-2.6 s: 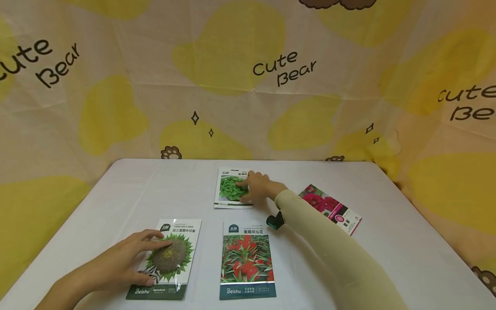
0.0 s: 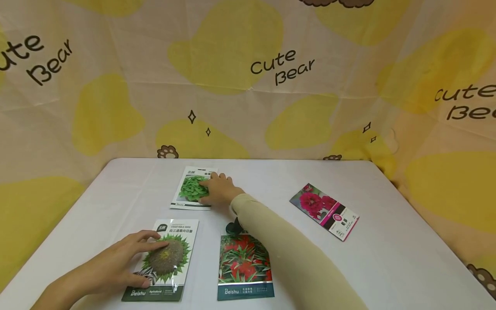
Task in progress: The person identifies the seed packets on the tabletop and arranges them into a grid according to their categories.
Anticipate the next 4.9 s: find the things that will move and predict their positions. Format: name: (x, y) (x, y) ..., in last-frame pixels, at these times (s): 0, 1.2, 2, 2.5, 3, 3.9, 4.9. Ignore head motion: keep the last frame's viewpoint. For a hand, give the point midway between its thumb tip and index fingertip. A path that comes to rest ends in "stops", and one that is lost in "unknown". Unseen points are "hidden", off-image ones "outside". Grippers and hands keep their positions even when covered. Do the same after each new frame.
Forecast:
right hand: (195, 192) (190, 189) (189, 188) (190, 186) (197, 186) (229, 197) (274, 194)

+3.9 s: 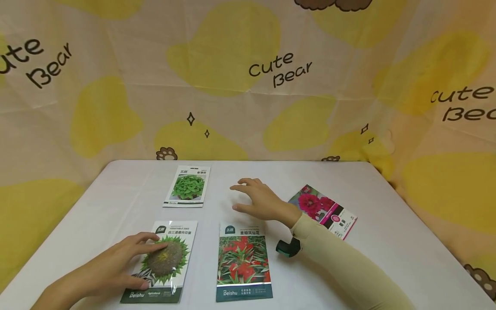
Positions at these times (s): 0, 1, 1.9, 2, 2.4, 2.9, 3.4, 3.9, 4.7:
pink flower seed packet: (323, 210) (323, 210) (323, 210) (321, 211) (322, 210) (320, 209) (315, 205) (306, 201) (295, 197)
right hand: (228, 198) (272, 195) (309, 199) (312, 202) (317, 207) (315, 205) (312, 202) (304, 199) (293, 195)

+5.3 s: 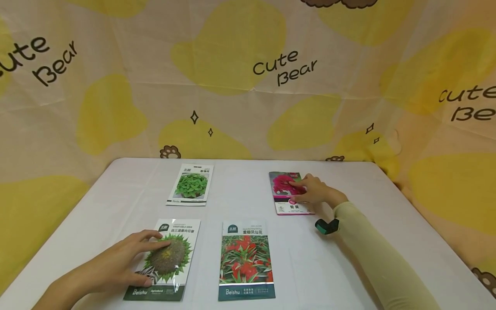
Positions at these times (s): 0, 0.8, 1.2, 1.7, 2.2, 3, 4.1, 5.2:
pink flower seed packet: (291, 193) (280, 189) (274, 187) (267, 185) (259, 184) (250, 185) (245, 185) (245, 185)
right hand: (288, 192) (278, 188) (271, 187) (263, 184) (256, 183) (246, 184) (242, 184) (242, 183)

